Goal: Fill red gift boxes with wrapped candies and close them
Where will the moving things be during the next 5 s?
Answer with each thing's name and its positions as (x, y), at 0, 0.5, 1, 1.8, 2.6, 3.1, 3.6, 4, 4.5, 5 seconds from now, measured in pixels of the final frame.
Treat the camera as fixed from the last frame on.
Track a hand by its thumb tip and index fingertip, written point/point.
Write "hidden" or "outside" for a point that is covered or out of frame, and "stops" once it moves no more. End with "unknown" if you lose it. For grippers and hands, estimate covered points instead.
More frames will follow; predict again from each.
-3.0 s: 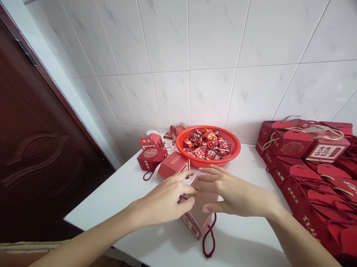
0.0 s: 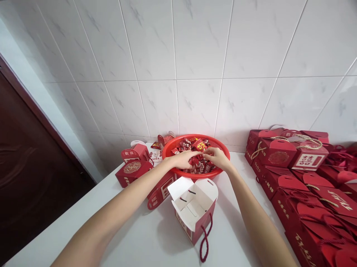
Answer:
handful of red and white wrapped candies: hidden hidden hidden (203, 153) (207, 146) (210, 144) (210, 145) (210, 144) (208, 147) (207, 146)
left hand: (191, 168)/(202, 154) (189, 176)/(193, 174) (191, 174)/(192, 171) (199, 154)/(198, 145) (194, 158)/(197, 153) (194, 170)/(198, 168) (205, 151)/(205, 153) (192, 174)/(191, 174) (181, 176)/(186, 172) (188, 175)/(191, 174)
right hand: (203, 155)/(203, 156) (204, 155)/(204, 156) (204, 156)/(203, 157) (201, 154)/(202, 152) (205, 148)/(207, 148) (206, 147)/(207, 148) (207, 147)/(205, 147) (207, 145)/(209, 149) (205, 148)/(207, 151) (204, 148)/(206, 151)

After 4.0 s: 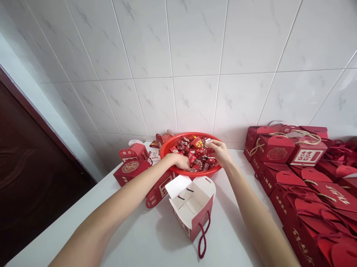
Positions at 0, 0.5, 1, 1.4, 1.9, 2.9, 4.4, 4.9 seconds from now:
red and gold candy packet: hidden hidden hidden hidden hidden hidden (189, 153) (193, 193)
left hand: (190, 172)/(189, 172) (180, 174)/(185, 170) (186, 173)/(190, 173) (190, 155)/(193, 151) (188, 153)/(191, 145) (177, 164)/(183, 158) (187, 155)/(188, 154) (189, 168)/(193, 164)

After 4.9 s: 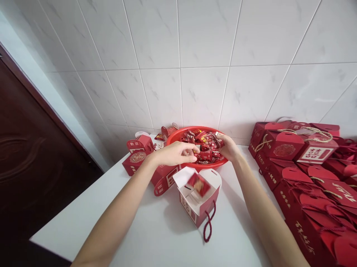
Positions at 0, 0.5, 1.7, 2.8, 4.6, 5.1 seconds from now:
red gift box with cord handle: (199, 197) (199, 197) (199, 197) (199, 210) (231, 186) (294, 158)
handful of red and white wrapped candies: (218, 141) (201, 177) (199, 213) (199, 213) hidden hidden
red and gold candy packet: (199, 184) (198, 203) (198, 203) (198, 203) hidden hidden
left hand: (196, 160)/(199, 156) (183, 192)/(187, 180) (194, 159)/(194, 157) (182, 193)/(183, 184) (213, 190)/(219, 172) (189, 176)/(197, 158)
right hand: (215, 136)/(213, 136) (194, 184)/(195, 188) (208, 147)/(207, 149) (220, 210)/(201, 178) (222, 178)/(230, 169) (288, 146)/(293, 143)

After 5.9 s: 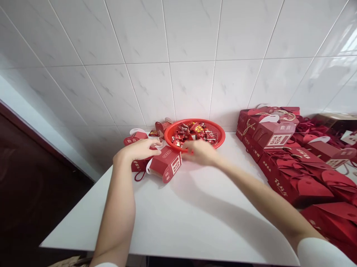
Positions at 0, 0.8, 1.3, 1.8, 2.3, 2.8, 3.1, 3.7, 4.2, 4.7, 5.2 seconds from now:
red gift box with rounded flaps: (166, 163) (169, 157) (177, 157) (181, 173) (201, 175) stops
handful of red wrapped candies: hidden hidden hidden hidden hidden hidden hidden (193, 148) (196, 137) (198, 131) (199, 134)
left hand: (161, 154)/(162, 147) (167, 150)/(165, 148) (173, 159)/(176, 137) (175, 179)/(181, 161) (198, 164)/(198, 155) (188, 154)/(192, 146) (187, 154)/(190, 150) (187, 156)/(187, 155) (193, 141)/(194, 135) (196, 138)/(195, 130) (196, 136)/(195, 132)
right hand: (184, 154)/(186, 151) (164, 168)/(164, 165) (188, 147)/(193, 150) (208, 161)/(213, 163) (201, 142)/(202, 141) (202, 152)/(200, 150) (203, 153)/(202, 155) (196, 155)/(199, 154) (198, 138)/(202, 138) (199, 130)/(205, 132) (198, 131)/(204, 134)

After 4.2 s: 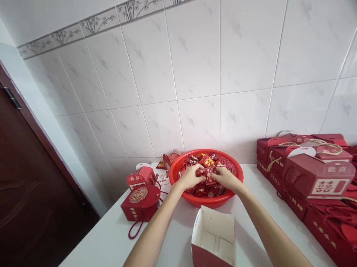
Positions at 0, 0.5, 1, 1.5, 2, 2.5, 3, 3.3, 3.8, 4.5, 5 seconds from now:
handful of red wrapped candies: (208, 174) (209, 167) (210, 171) (217, 168) (221, 165) (221, 166) (222, 165) (223, 164) (217, 168) stops
left hand: (204, 179)/(205, 171) (207, 177)/(206, 165) (207, 173)/(206, 166) (199, 177)/(204, 174) (216, 197)/(219, 184) (214, 198)/(219, 200) (218, 193)/(213, 195) (213, 163)/(205, 171) (210, 160)/(203, 170) (212, 177)/(214, 183) (211, 198)/(217, 200)
right hand: (210, 175)/(215, 177) (211, 166)/(217, 169) (209, 167)/(217, 171) (212, 167)/(217, 170) (215, 164)/(217, 166) (216, 162)/(216, 163) (217, 161)/(217, 161) (217, 160)/(217, 161) (211, 167)/(213, 169) (215, 163)/(220, 167) (213, 166)/(216, 169)

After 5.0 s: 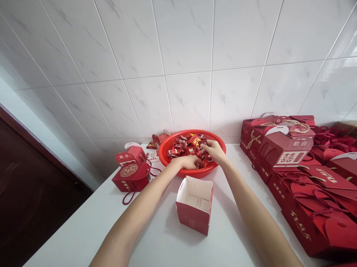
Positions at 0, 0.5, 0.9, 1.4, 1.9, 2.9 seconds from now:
left hand: (195, 171)/(200, 172) (203, 171)/(208, 169) (206, 170)/(204, 169) (199, 152)/(200, 149) (187, 151)/(193, 144) (199, 154)/(194, 155)

